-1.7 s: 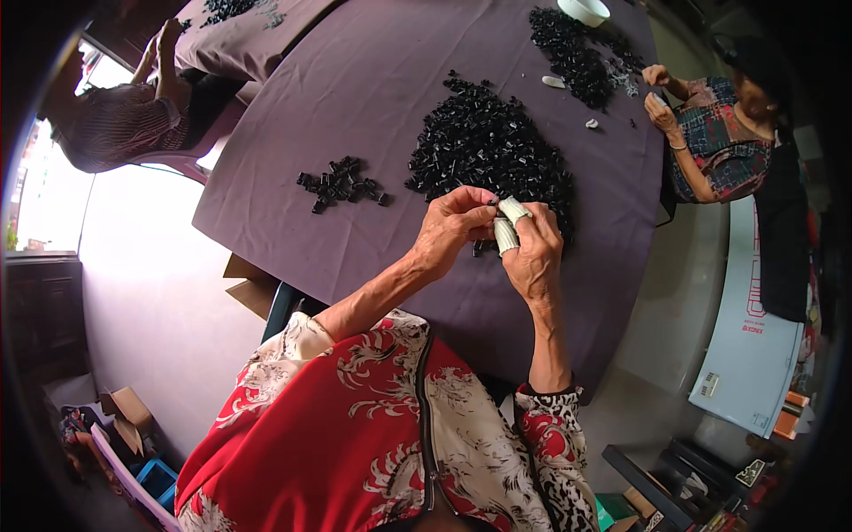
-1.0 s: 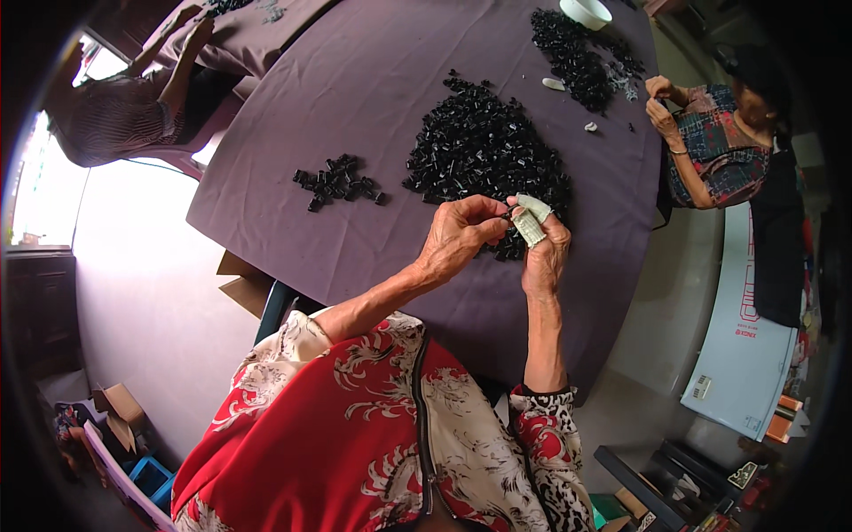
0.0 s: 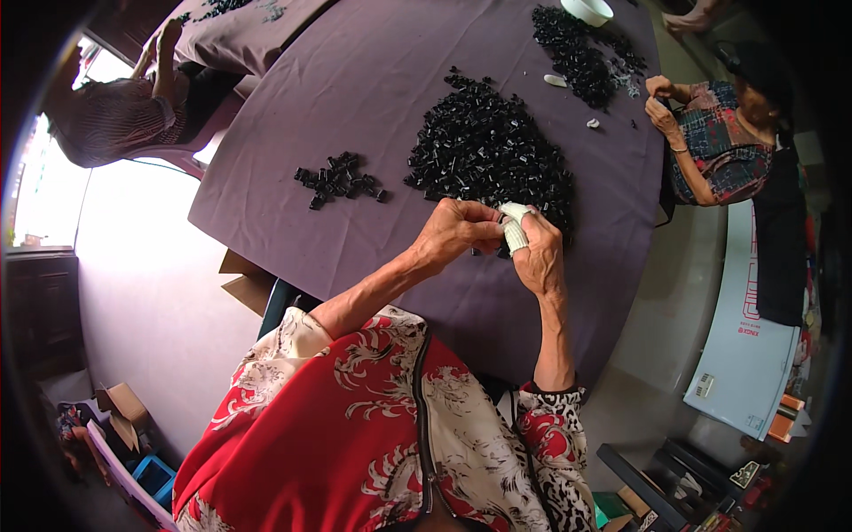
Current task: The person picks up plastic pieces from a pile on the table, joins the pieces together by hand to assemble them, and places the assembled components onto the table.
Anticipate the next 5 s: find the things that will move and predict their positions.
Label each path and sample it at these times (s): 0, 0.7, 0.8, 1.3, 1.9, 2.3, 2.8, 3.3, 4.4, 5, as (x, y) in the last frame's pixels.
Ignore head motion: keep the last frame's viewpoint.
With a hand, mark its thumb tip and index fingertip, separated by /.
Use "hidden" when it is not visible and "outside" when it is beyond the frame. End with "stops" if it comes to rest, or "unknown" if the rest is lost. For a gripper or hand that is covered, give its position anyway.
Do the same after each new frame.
black plastic clip half: (502, 223) (497, 242) (497, 248) hidden hidden hidden hidden hidden hidden hidden
black plastic clip half: hidden hidden hidden (445, 217) (445, 217) (445, 217) (445, 217) (454, 218) (471, 218) (485, 246)
left hand: (499, 226)/(500, 225) (495, 239)/(495, 244) (496, 246)/(495, 251) (492, 277)/(491, 281) (391, 203)/(388, 195) (399, 222)/(405, 214) (432, 236)/(436, 228) (446, 219)/(445, 221) (465, 217)/(473, 210) (471, 254)/(480, 246)
right hand: (513, 224)/(512, 212) (505, 245)/(505, 240) (502, 251)/(504, 248) (488, 276)/(501, 277) (475, 250)/(479, 245) (472, 233)/(470, 232) (471, 227)/(470, 227) (473, 230)/(471, 217) (481, 223)/(478, 209) (494, 253)/(487, 230)

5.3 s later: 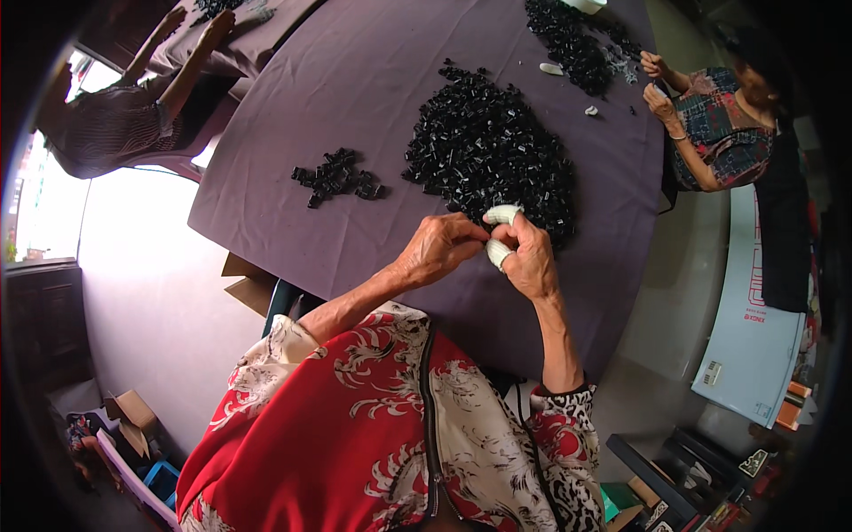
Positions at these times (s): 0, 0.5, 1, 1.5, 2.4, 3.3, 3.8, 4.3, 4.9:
black plastic clip half: (486, 238) (454, 175) (464, 176) (469, 182) (478, 191) (503, 202) (504, 206) (499, 212) (498, 236)
black plastic clip half: hidden hidden hidden hidden (485, 195) (510, 198) (508, 202) (504, 213) (501, 241)
left hand: (475, 245)/(483, 236) (446, 174)/(454, 172) (458, 175)/(463, 173) unknown
right hand: (497, 242)/(492, 215) (503, 234)/(503, 226) (485, 219)/(484, 217) (491, 210)/(488, 207) (489, 209)/(494, 199) (515, 200)/(510, 191) (520, 210)/(521, 207) (513, 218)/(515, 212) (506, 238)/(506, 234)

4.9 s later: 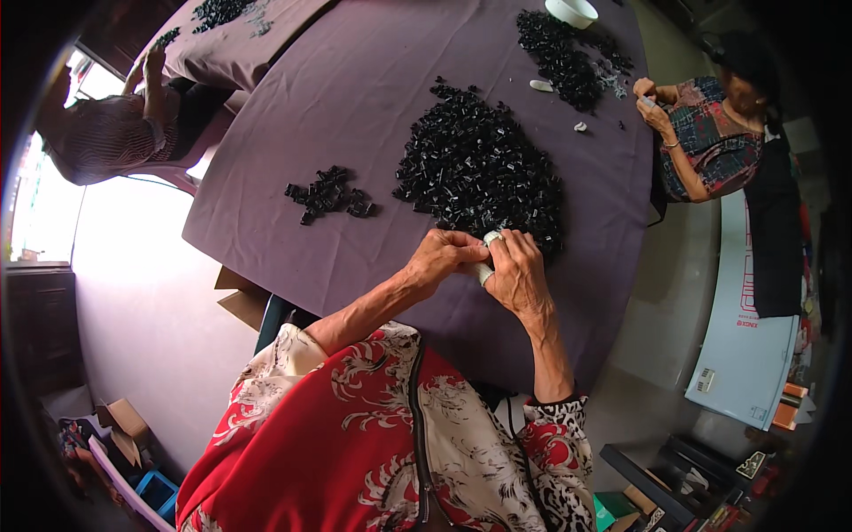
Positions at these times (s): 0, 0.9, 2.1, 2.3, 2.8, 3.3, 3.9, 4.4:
left hand: (485, 249)/(485, 254) (493, 278)/(491, 280) (368, 206)/(365, 193) (430, 234)/(432, 222) (438, 238)/(438, 231) (425, 223)/(427, 214) (423, 225)/(423, 216) (449, 263)/(446, 275)
right hand: (495, 256)/(495, 251) (486, 278)/(504, 280) (491, 227)/(492, 210) (493, 232)/(491, 219) (498, 237)/(491, 231) (451, 235)/(451, 239) (449, 229)/(448, 233) (463, 272)/(462, 264)

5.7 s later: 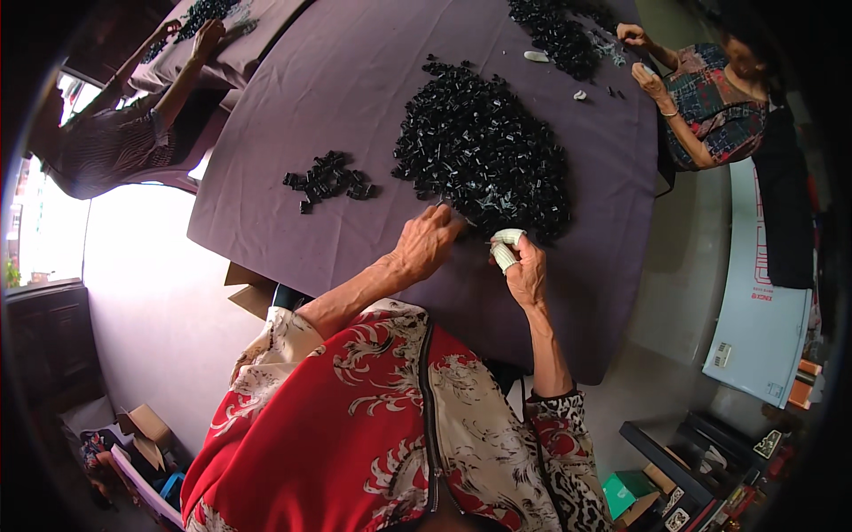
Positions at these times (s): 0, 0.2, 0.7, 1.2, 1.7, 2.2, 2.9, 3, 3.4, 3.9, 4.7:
black plastic clip half: hidden (464, 221) (479, 209) (480, 226) (478, 225) (470, 224) (412, 193) (420, 195) (490, 190) (498, 191) (503, 194)
left hand: (449, 236)/(453, 230) (452, 233)/(455, 225) (469, 207)/(476, 201) (474, 225)/(478, 220) (476, 227)/(479, 225) (466, 225)/(469, 222) (403, 198)/(405, 194) (416, 197)/(418, 194) (484, 193)/(486, 190) (490, 197)/(493, 191) (496, 197)/(497, 191)
right hand: (500, 247)/(494, 239) (498, 245)/(493, 236) (501, 221)/(496, 204) (494, 226)/(497, 219) (494, 225)/(495, 219) (483, 224)/(483, 215) (429, 196)/(430, 193) (447, 192)/(444, 188) (515, 173)/(506, 168) (526, 185)/(517, 175) (525, 189)/(515, 174)

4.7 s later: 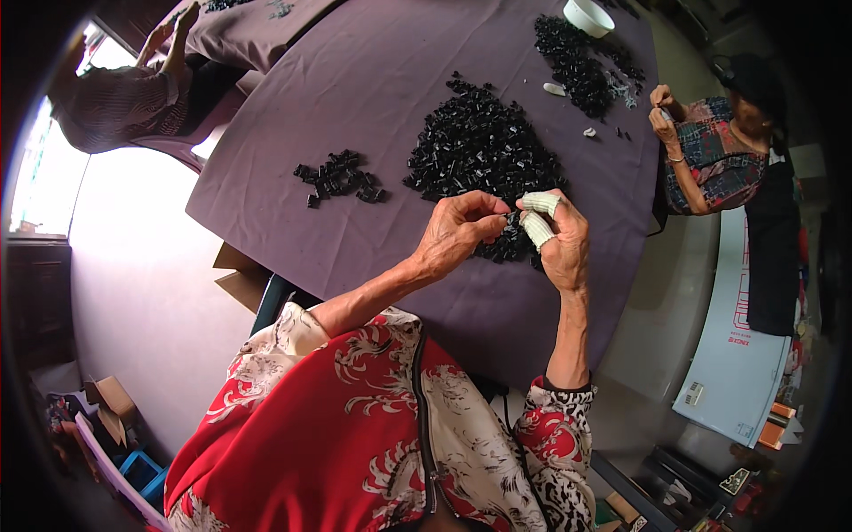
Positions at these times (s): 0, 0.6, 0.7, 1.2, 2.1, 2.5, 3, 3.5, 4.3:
small heap of black plastic clips: (339, 178) (339, 178) (339, 178) (339, 178) (339, 178) (339, 178) (318, 160) (319, 171) (319, 171)
black plastic clip half: (510, 217) (509, 216) (508, 219) (499, 231) hidden hidden hidden hidden hidden
black plastic clip half: (516, 215) (513, 218) (512, 219) (503, 235) hidden hidden hidden hidden hidden
left hand: (503, 219)/(505, 214) (507, 221)/(507, 219) (506, 222)/(506, 222) (493, 226)/(494, 231) (499, 258)/(498, 262) (424, 216)/(430, 203) (343, 172)/(344, 159) (437, 227)/(439, 220) (490, 217)/(483, 221)
right hand: (531, 216)/(525, 200) (528, 221)/(519, 206) (524, 220)/(516, 207) (505, 238)/(510, 231) (494, 260)/(508, 264) (501, 259)/(520, 260) (509, 260)/(513, 254) (479, 241)/(480, 238) (501, 218)/(498, 205)

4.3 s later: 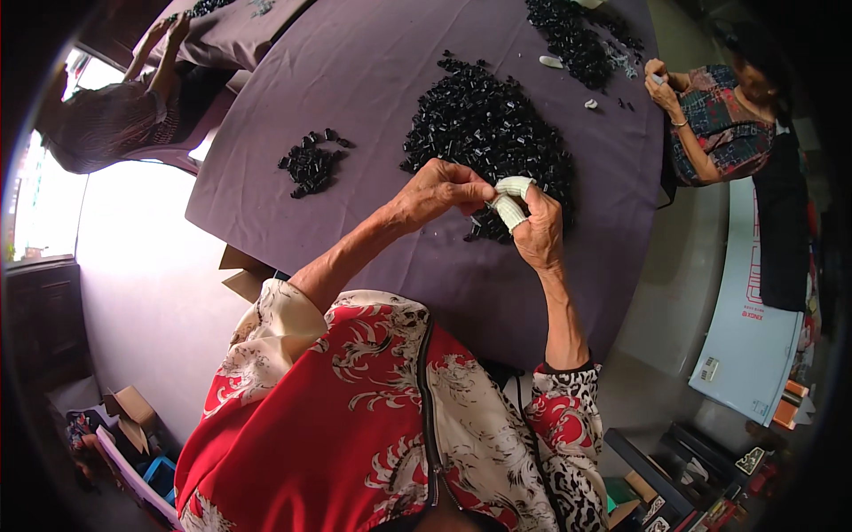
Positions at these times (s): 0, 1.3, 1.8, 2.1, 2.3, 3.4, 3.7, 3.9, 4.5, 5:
black plastic clip half: (491, 198) (487, 202) (486, 195) (488, 198) (492, 205) (452, 182) (452, 182) (459, 188) (494, 199) (494, 198)
left hand: (493, 197)/(487, 201) (484, 206)/(485, 195) (479, 195)/(481, 190) (481, 198)/(483, 193) (487, 208)/(485, 204) (448, 186)/(447, 183) (447, 185)/(446, 183) (455, 192)/(454, 190) (489, 206)/(486, 200) (489, 204)/(489, 202)
right hand: (505, 197)/(501, 184) (511, 211)/(506, 195) (508, 205)/(506, 193) (507, 206)/(505, 193) (507, 209)/(507, 197) (483, 211)/(484, 205) (476, 205)/(478, 201) (491, 197)/(487, 192) (518, 194)/(508, 185) (511, 198)/(504, 187)

